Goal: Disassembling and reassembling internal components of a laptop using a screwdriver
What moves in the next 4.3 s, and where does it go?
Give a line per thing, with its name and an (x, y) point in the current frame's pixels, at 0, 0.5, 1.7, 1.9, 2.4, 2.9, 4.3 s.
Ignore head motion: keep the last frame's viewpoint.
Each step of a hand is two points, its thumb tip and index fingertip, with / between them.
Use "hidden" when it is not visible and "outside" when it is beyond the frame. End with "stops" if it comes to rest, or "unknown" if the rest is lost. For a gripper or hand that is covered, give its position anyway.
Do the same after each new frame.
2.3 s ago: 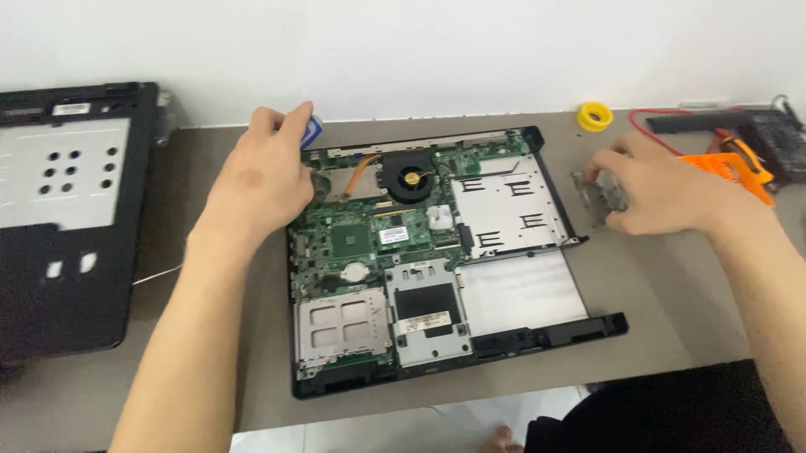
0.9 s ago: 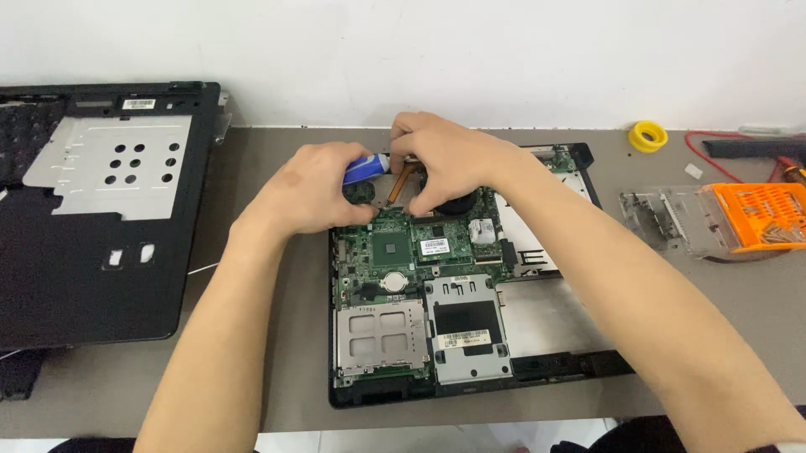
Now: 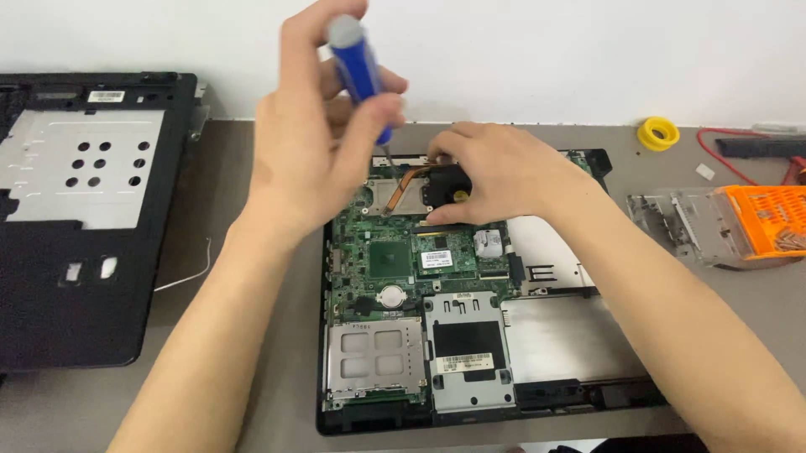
blue and gray screwdriver: (364, 86) (426, 77) (443, 84) (447, 84) (458, 82) (433, 65) (442, 66)
left hand: (385, 101)/(357, 18) (441, 90)/(444, 23) (433, 103)/(471, 23) (441, 106)/(475, 27) (453, 95)/(492, 24) (459, 72)/(456, 13) (484, 97)/(449, 14)
right hand: (431, 224)/(433, 160) (421, 211)/(451, 174) (430, 208)/(458, 154) (432, 210)/(457, 152) (427, 212)/(469, 159) (426, 204)/(471, 165) (432, 205)/(460, 144)

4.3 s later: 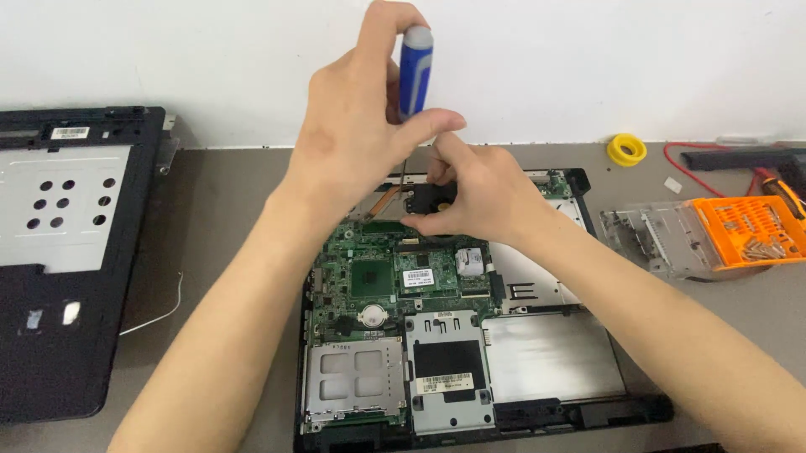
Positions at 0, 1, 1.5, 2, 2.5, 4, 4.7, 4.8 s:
blue and gray screwdriver: (412, 94) (397, 186) (385, 193) (373, 176) (450, 171) (428, 195) (406, 184) (384, 179)
black cooling fan with copper heatsink: (418, 199) (428, 211) (432, 219) (445, 204) (530, 180) (665, 159) (674, 181) (674, 181)
left hand: (454, 123)/(416, 48) (371, 233)/(379, 194) (380, 256)/(369, 215) (376, 238)/(347, 208) (467, 223)/(446, 187) (451, 233)/(433, 209) (418, 212)/(408, 173) (389, 204)/(380, 169)
right hand: (412, 224)/(438, 165) (454, 249)/(459, 183) (461, 249)/(473, 176) (512, 208)/(521, 169) (553, 230)/(526, 115) (730, 189)/(661, 128) (488, 247)/(487, 165) (455, 251)/(450, 179)

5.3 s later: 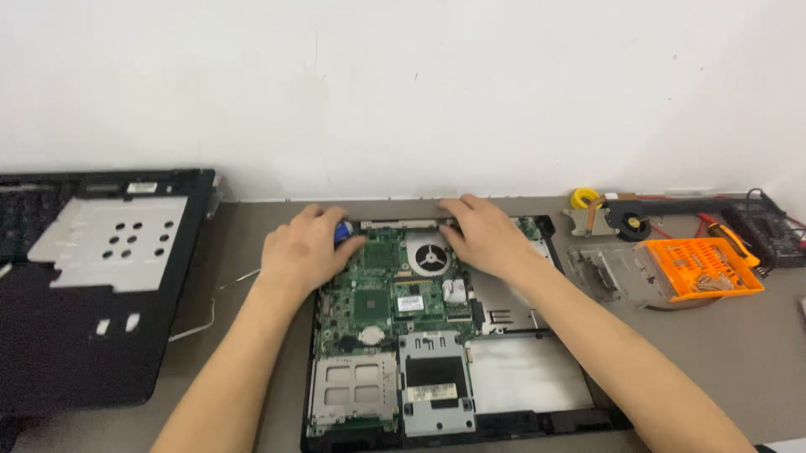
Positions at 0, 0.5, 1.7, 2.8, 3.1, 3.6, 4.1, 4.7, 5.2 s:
blue and gray screwdriver: (341, 232) (335, 225) (377, 259) (386, 271) (385, 271) (375, 265) (398, 269) stops
small green circuit card with white label: (417, 298) (417, 298) (417, 298) (417, 298) (413, 294) (419, 292) (503, 190) (588, 210) (587, 200)
left hand: (357, 242)/(342, 217) (352, 232)/(343, 219) (404, 283)/(390, 271) (398, 317)/(377, 285) (400, 322)/(382, 284) (409, 308)/(385, 279) (422, 309)/(389, 279) (424, 307)/(400, 276) (423, 306)/(397, 275)
right hand: (444, 228)/(440, 210) (451, 224)/(453, 212) (484, 223)/(525, 231) (429, 319)/(426, 285) (425, 309)/(431, 296) (438, 297)/(441, 294) (524, 191)/(529, 197) (604, 217)/(612, 216) (605, 211)/(609, 211)

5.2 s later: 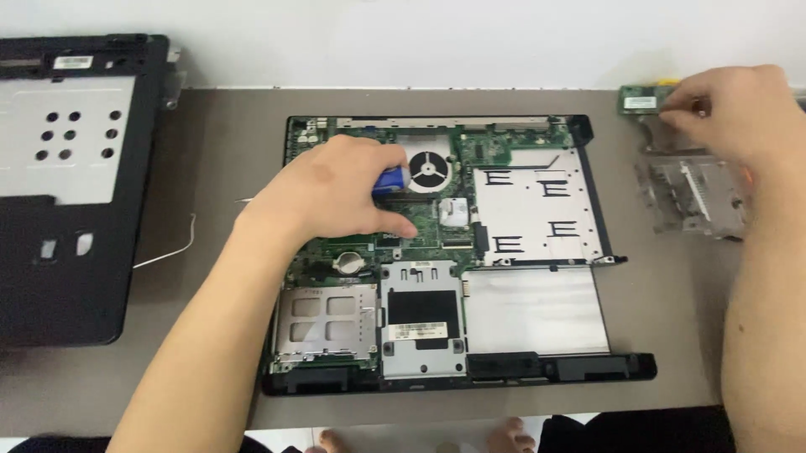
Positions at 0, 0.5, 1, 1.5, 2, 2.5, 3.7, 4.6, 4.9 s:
blue and gray screwdriver: (387, 179) (371, 179) (359, 202) (363, 211) (381, 238) (377, 227) (403, 243) (399, 237) (388, 237)
small green circuit card with white label: (644, 99) (618, 105) stops
left hand: (414, 236)/(383, 193) (393, 227)/(358, 194) (344, 280)/(364, 207) (343, 279)/(361, 223) (359, 311)/(378, 245) (368, 284)/(361, 254) (410, 267)/(368, 257) (400, 298)/(386, 252) (380, 311)/(378, 252)
right hand: (666, 115)/(672, 115) (475, 230)/(461, 184) (443, 231)/(441, 198) (442, 227)/(429, 199) (441, 233)/(452, 221) (445, 239)/(464, 222) (444, 229)/(456, 211) (456, 298)/(458, 247) (457, 343)/(464, 257)

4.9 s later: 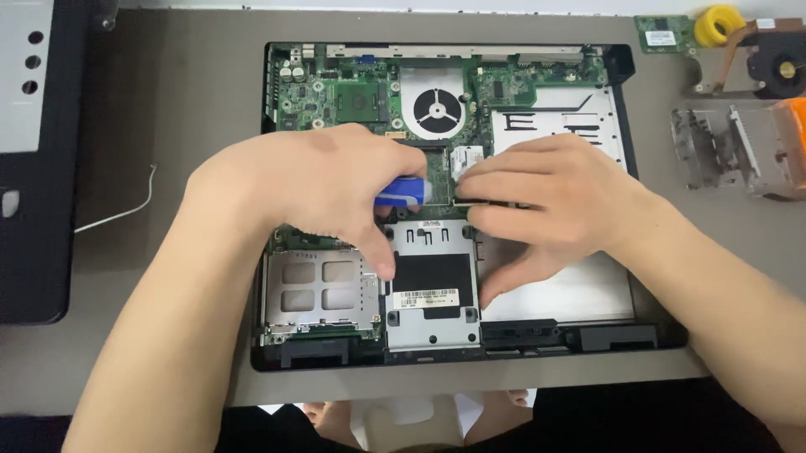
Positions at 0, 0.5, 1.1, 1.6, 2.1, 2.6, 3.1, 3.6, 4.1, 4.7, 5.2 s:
blue and gray screwdriver: (394, 193) (393, 187) (379, 170) (384, 150) (416, 165) (429, 166) (429, 163) (446, 185) (420, 163) (400, 145) (396, 156)
left hand: (384, 281)/(381, 211) (373, 274)/(370, 204) (377, 254)/(347, 190) (380, 207)/(322, 182) (410, 193)/(358, 169) (430, 185)/(388, 159) (437, 179)/(407, 149) (462, 184)/(447, 150) (499, 209)/(503, 167) (414, 204)/(452, 161) (419, 190)/(504, 122)
right hand: (474, 316)/(485, 218) (474, 316)/(499, 216) (469, 297)/(487, 205) (458, 271)/(476, 196) (455, 251)/(467, 208) (458, 253)/(481, 209) (463, 256)/(481, 208) (475, 253)/(535, 199) (434, 278)/(449, 206) (405, 231)/(414, 212) (419, 213)/(391, 191)

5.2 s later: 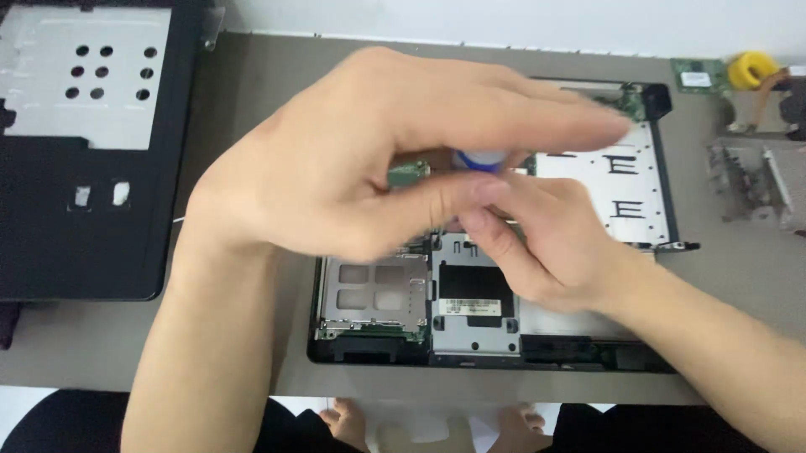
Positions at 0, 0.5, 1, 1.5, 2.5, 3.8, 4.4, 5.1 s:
blue and gray screwdriver: (476, 166) (482, 172) (494, 171) (493, 184) (545, 205) (201, 61) (250, 138) (345, 180)
left hand: (523, 187)/(589, 141) (518, 172)/(587, 106) (530, 195)/(589, 119) (527, 227)/(584, 158) (539, 232)/(601, 176) (34, 29)/outside (105, 119)/outside (243, 172)/(292, 56)
right hand: (479, 218)/(452, 199) (480, 210)/(472, 211) (471, 229)/(489, 219) (466, 245)/(467, 220) (476, 238)/(446, 210) (590, 389)/(587, 317) (725, 168)/(707, 148) outside

